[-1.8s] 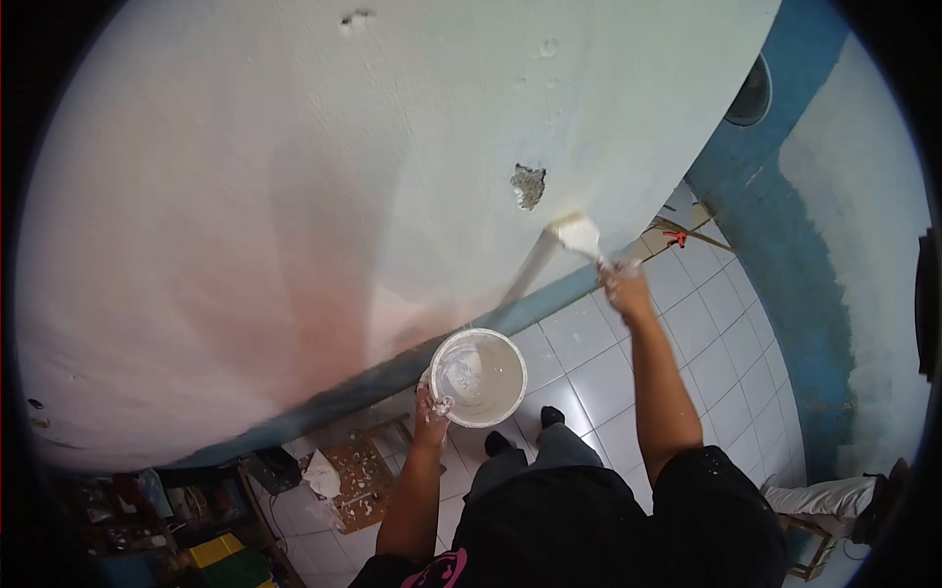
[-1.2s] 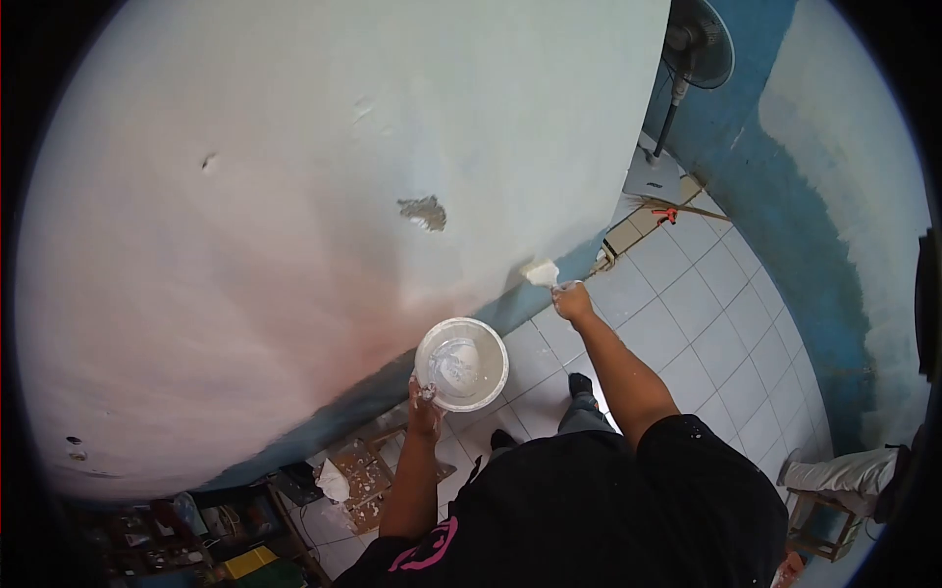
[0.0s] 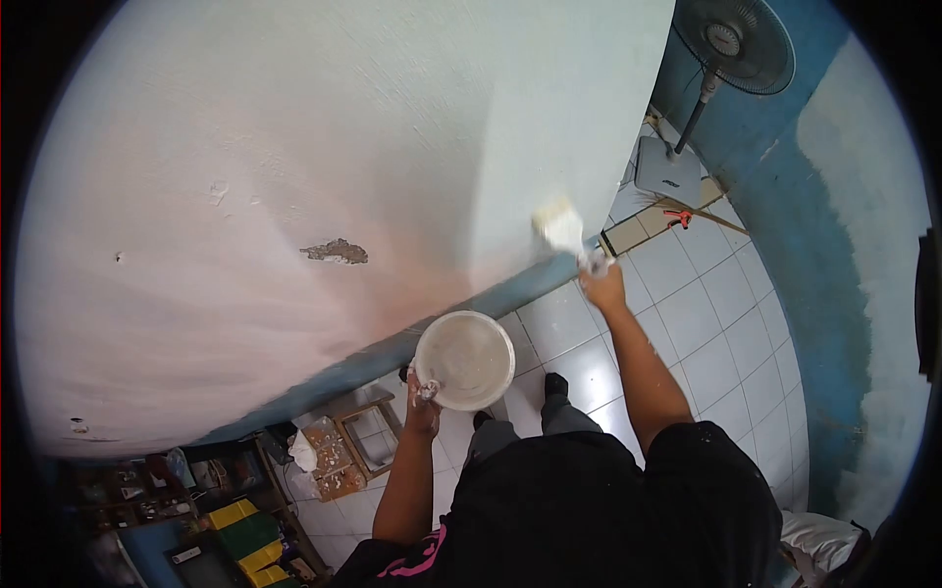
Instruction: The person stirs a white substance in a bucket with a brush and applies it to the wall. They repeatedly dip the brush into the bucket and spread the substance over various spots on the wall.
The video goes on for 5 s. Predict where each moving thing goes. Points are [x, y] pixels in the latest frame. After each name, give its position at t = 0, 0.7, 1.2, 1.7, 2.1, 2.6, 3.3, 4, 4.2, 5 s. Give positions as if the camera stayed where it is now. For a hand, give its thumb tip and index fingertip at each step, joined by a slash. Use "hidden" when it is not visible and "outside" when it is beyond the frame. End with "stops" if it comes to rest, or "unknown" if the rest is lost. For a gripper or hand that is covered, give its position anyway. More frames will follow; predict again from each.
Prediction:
white plastic paint bucket: [464, 360] [419, 371] [378, 392] [359, 404] [360, 411] [366, 398] [372, 383] [337, 399] [329, 404] [306, 412]
wide paintbrush with red-tipped handle: [570, 240] [431, 383] [367, 394] [343, 414] [347, 420] [401, 409] [438, 352] [394, 356] [401, 350] [310, 362]
left hand: [429, 382]/[424, 357] [390, 389]/[377, 353] [352, 407]/[343, 378] [338, 423]/[328, 390] [342, 427]/[326, 399] [343, 418]/[333, 397] [347, 407]/[340, 389] [317, 420]/[314, 400] [307, 424]/[307, 402] [286, 426]/[289, 412]
right hand: [582, 262]/[582, 259] [465, 398]/[456, 382] [379, 404]/[375, 392] [362, 430]/[361, 421] [367, 432]/[370, 425] [427, 434]/[423, 428] [456, 355]/[448, 375] [407, 363]/[394, 375] [409, 358]/[399, 369] [312, 380]/[313, 379]

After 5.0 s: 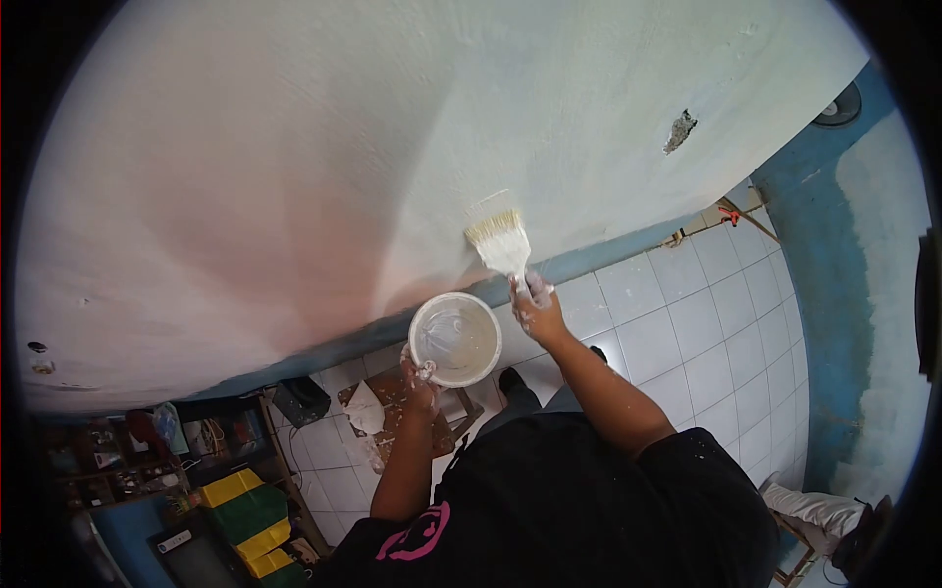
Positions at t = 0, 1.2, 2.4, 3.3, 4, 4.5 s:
white plastic paint bucket: [455, 340] [432, 350] [422, 359] [377, 393] [378, 395] [495, 338]
wide paintbrush with red-tipped handle: [512, 260] [496, 262] [513, 278] [472, 301] [491, 309] [753, 195]
left hand: [421, 360]/[416, 342] [403, 377]/[397, 357] [403, 392]/[389, 369] [338, 407]/[347, 385] [339, 412]/[342, 378] [442, 356]/[458, 331]
right hand: [512, 286]/[509, 285] [504, 277]/[501, 284] [510, 302]/[509, 297] [468, 311]/[471, 320] [486, 335]/[505, 306] [709, 366]/[739, 196]

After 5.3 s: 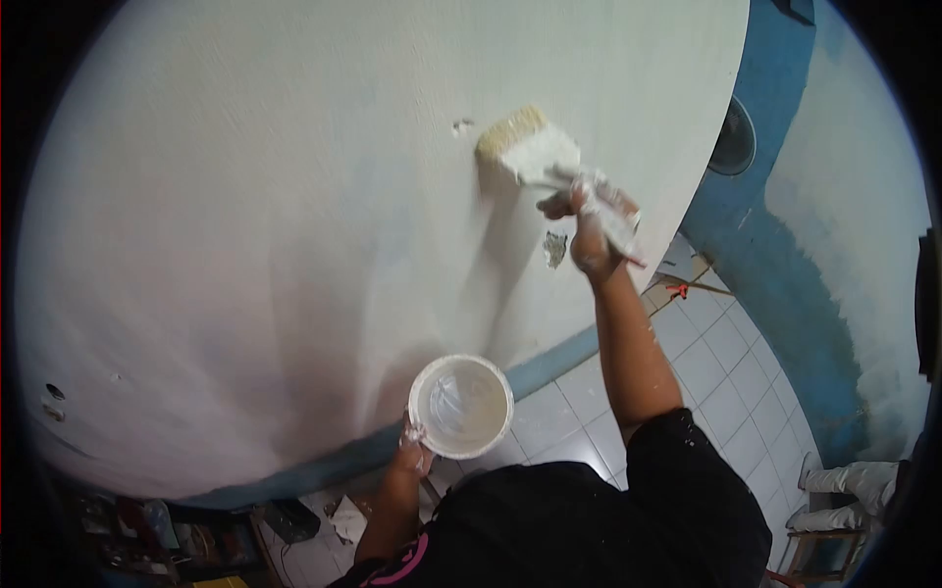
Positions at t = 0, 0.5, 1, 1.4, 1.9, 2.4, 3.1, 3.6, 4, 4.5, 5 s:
white plastic paint bucket: [461, 406] [478, 406] [509, 390] [498, 397] [535, 385] [581, 360] [564, 352] [553, 359] [545, 384] [526, 410] [539, 396]
wide paintbrush with red-tipped handle: [558, 172] [634, 113] [666, 165] [616, 280] [643, 190] [706, 140] [661, 187] [651, 316] [538, 385] [517, 409] [531, 406]
left hand: [416, 423]/[424, 407] [430, 416]/[436, 392] [467, 396]/[475, 370] [457, 402]/[464, 375] [493, 395]/[492, 357] [548, 370]/[536, 336] [529, 367]/[517, 338] [525, 373]/[503, 344] [511, 398]/[496, 363] [495, 428]/[476, 387] [509, 415]/[488, 375]
right hand: [581, 190]/[558, 176] [664, 104]/[632, 98] [689, 166]/[672, 156] [624, 265]/[618, 260] [672, 199]/[652, 186] [731, 144]/[703, 132] [681, 192]/[662, 188] [667, 327]/[649, 325] [545, 401]/[534, 384] [522, 420]/[524, 402] [544, 419]/[545, 405]

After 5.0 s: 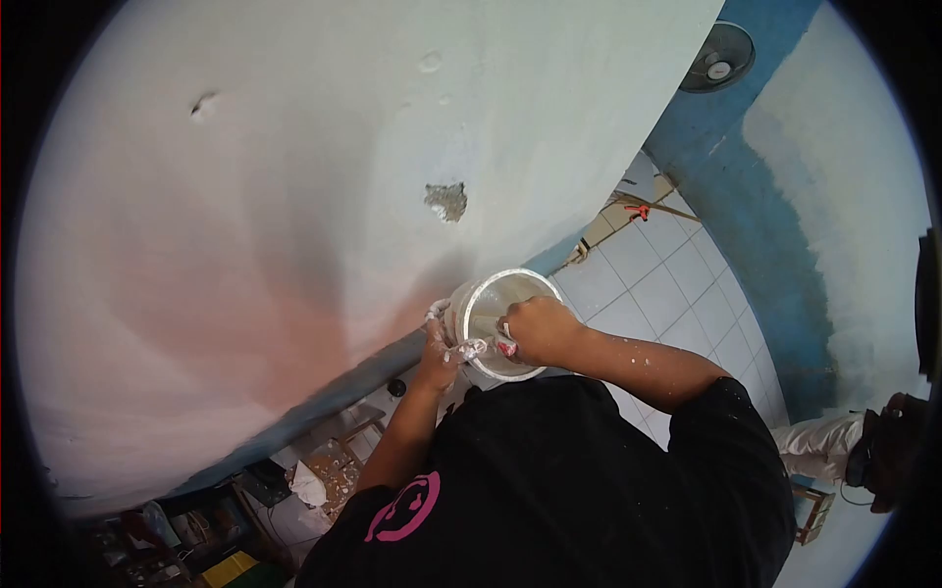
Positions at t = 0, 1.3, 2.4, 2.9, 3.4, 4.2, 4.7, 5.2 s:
white plastic paint bucket: [508, 323] [599, 223] [568, 254] [569, 253] [546, 263] [506, 294] [476, 322] [471, 328]
wide paintbrush with red-tipped handle: [500, 335] [653, 189] [630, 155] [669, 60] [676, 32] outside outside [645, 5]
left hand: [477, 346]/[450, 302] [589, 241]/[534, 217] [548, 275]/[510, 251] [543, 277]/[509, 250] [514, 285]/[489, 263] [445, 306]/[446, 289] [418, 337]/[420, 316] [433, 358]/[413, 332]
right hand: [516, 349]/[515, 333] [666, 196]/[656, 185] [653, 176]/[636, 164] [686, 103]/[676, 80] [699, 77]/[688, 56] [682, 16]/outside [636, 22]/outside [655, 53]/[643, 28]

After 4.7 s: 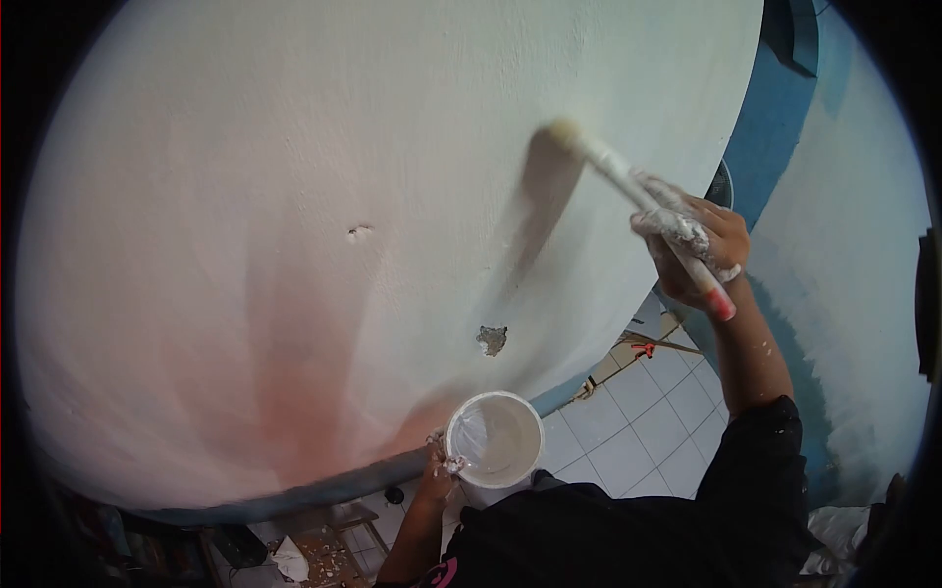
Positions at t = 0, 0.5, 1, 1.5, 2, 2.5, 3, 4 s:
white plastic paint bucket: [495, 440] [490, 444] [491, 468] [470, 465] [423, 482] [388, 494] [407, 491] [519, 444]
wide paintbrush with red-tipped handle: [636, 191] [646, 210] [637, 249] [600, 314] [585, 349] [561, 372] [574, 363] [651, 307]
left hand: [444, 445]/[445, 429] [456, 463]/[439, 441] [475, 498]/[446, 472] [446, 493]/[432, 464] [391, 505]/[382, 475] [344, 507]/[346, 485] [365, 500]/[368, 485] [500, 459]/[476, 439]
right hand: [636, 234]/[629, 224] [649, 245]/[641, 232] [634, 288]/[628, 279] [604, 342]/[601, 336] [595, 358]/[601, 350] [578, 382]/[573, 373] [587, 372]/[581, 366] [662, 312]/[655, 308]

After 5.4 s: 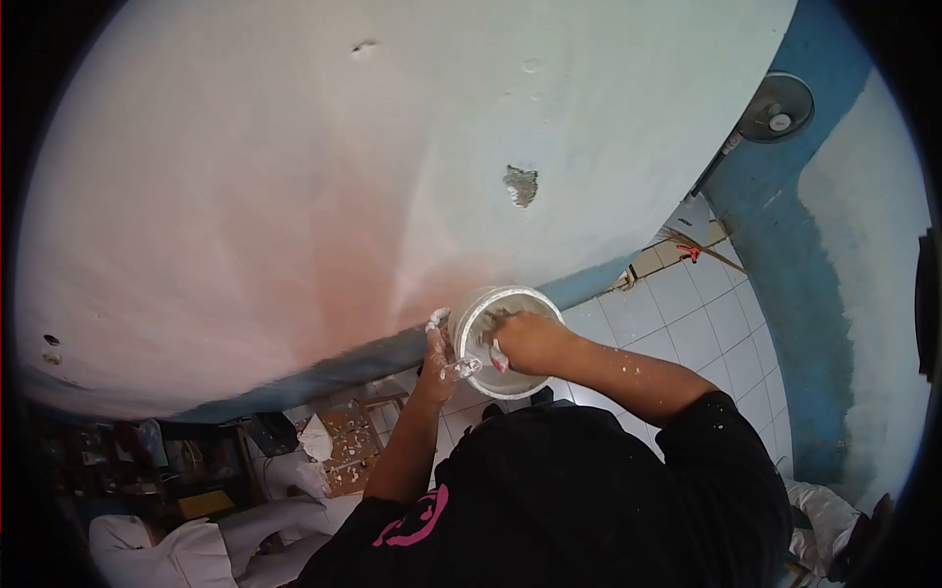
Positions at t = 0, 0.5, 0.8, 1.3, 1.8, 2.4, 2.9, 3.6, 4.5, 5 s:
white plastic paint bucket: [508, 341] [462, 360] [464, 362] [478, 341] [572, 286] [614, 247] [629, 245] [618, 258] [488, 320] [445, 335]
wide paintbrush with red-tipped handle: [496, 344] [453, 371] [446, 368] [482, 342] [568, 317] [614, 279] [641, 274] [676, 240] [563, 286] [516, 246]
left hand: [475, 363]/[450, 312] [423, 378]/[404, 327] [422, 385]/[409, 334] [455, 369]/[423, 317] [548, 311]/[510, 253] [604, 280]/[547, 221] [618, 277]/[555, 217] [608, 286]/[541, 237] [455, 349]/[420, 312] [410, 359]/[382, 328]
right hand: [504, 352]/[488, 339] [464, 376]/[464, 367] [455, 371]/[457, 364] [486, 357]/[486, 343] [583, 320]/[566, 319] [637, 288]/[620, 284] [662, 284]/[643, 280] [695, 253]/[689, 244] [594, 269]/[586, 266] [563, 242]/[539, 237]

